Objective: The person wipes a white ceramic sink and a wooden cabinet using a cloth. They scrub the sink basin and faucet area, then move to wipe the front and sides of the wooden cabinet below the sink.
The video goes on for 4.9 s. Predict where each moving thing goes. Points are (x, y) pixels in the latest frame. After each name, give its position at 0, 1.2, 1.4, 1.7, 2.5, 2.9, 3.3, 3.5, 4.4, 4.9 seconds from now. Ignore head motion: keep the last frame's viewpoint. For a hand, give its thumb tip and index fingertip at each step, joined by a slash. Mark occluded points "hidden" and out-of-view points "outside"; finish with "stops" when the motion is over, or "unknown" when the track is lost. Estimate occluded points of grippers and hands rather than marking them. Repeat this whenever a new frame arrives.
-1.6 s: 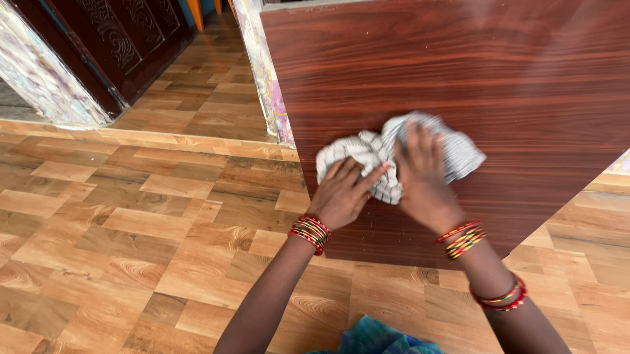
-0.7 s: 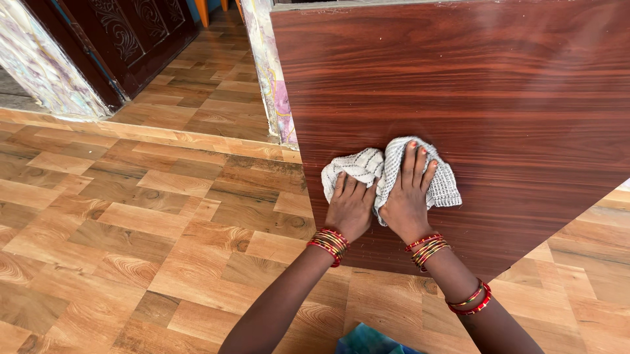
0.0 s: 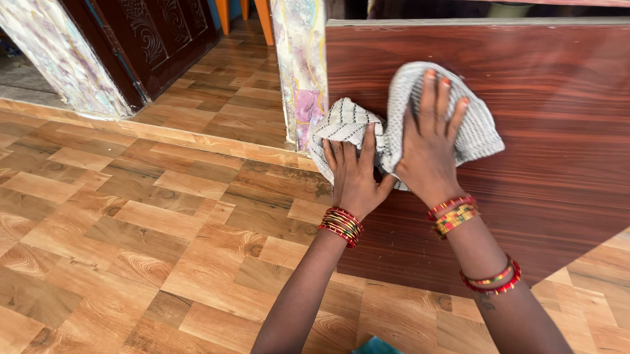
white striped cloth: (396, 128) (382, 99) (371, 123) (355, 165) (394, 186) (417, 204) (409, 231) (409, 247) (382, 218) (381, 245)
left hand: (393, 175)/(368, 123) (378, 156)/(347, 105) (375, 165)/(350, 133) (362, 188)/(345, 166) (381, 208)/(353, 160) (396, 232)/(400, 187) (385, 254)/(418, 228) (385, 266)/(421, 249) (380, 230)/(362, 208) (392, 264)/(391, 246)
right hand: (402, 150)/(410, 106) (369, 110)/(398, 69) (349, 140)/(344, 110) (332, 175)/(320, 153) (437, 216)/(420, 186) (457, 228)/(455, 224) (424, 258)/(416, 241) (427, 279)/(426, 271) (417, 255)/(427, 252) (405, 277)/(411, 267)

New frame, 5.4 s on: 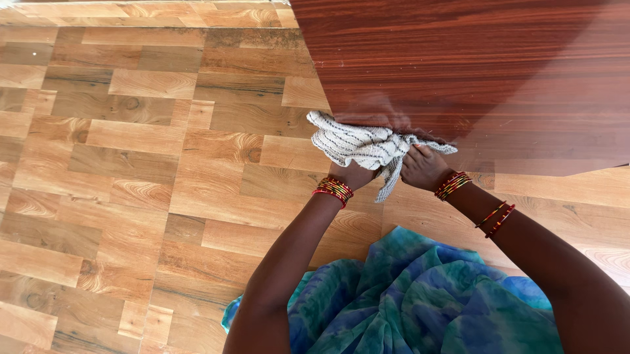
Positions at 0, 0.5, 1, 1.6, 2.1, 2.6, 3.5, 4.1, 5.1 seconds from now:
white striped cloth: (376, 148) (373, 168) (372, 176) (386, 160) (430, 148) (439, 122) (471, 79) (435, 122) outside
left hand: (386, 160)/(384, 147) (379, 179)/(379, 168) (361, 181)/(361, 169) (392, 175)/(397, 157) (408, 167)/(421, 161) (410, 131)/(419, 120) (474, 120)/(446, 108) (429, 144)/(427, 122) outside
right hand: (405, 168)/(416, 167) (406, 187)/(402, 179) (408, 189)/(391, 180) (412, 165)/(411, 164) (453, 152)/(440, 145) (497, 115)/(467, 102) (519, 77)/(522, 54) (461, 133)/(449, 112) outside

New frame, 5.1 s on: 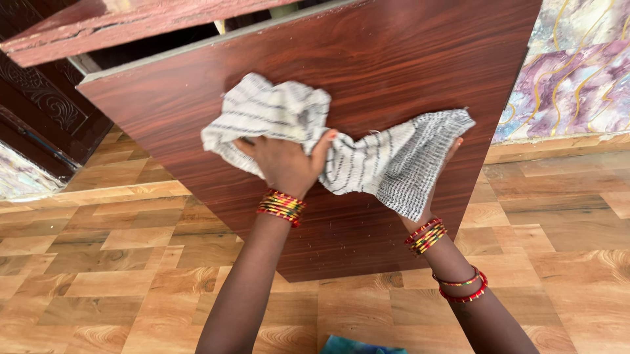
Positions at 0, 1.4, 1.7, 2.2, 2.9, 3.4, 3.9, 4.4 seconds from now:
white striped cloth: (345, 152) (470, 204) (459, 233) (451, 256) (459, 261) (393, 262) (414, 270) (413, 278)
left hand: (333, 131)/(272, 97) (466, 216)/(468, 205) (453, 237)/(460, 220) (443, 260)/(452, 245) (450, 265)/(457, 252) (368, 249)/(384, 246) (399, 275)/(404, 263) (384, 278)/(384, 267)
right hand: (383, 157)/(431, 127) (425, 226)/(444, 202) (424, 255)/(435, 233) (432, 272)/(438, 251) (432, 294)/(439, 271) (413, 283)/(405, 266) (447, 281)/(433, 266) (452, 288)/(440, 272)

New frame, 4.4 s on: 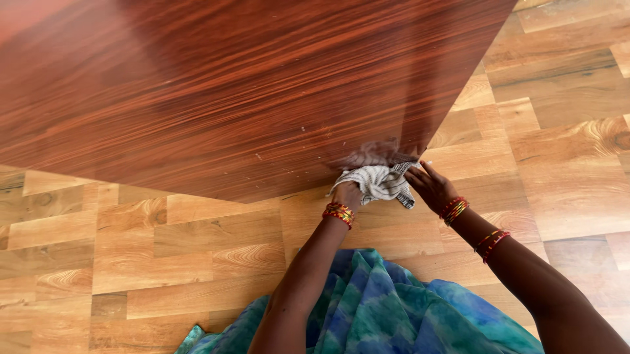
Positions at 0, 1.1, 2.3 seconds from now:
white striped cloth: (380, 183) (293, 202) (376, 187)
left hand: (351, 186)/(351, 175) (257, 211)/(251, 204) (381, 189)/(379, 183)
right hand: (419, 187)/(407, 174) (380, 200)/(364, 187) (396, 204)/(386, 183)

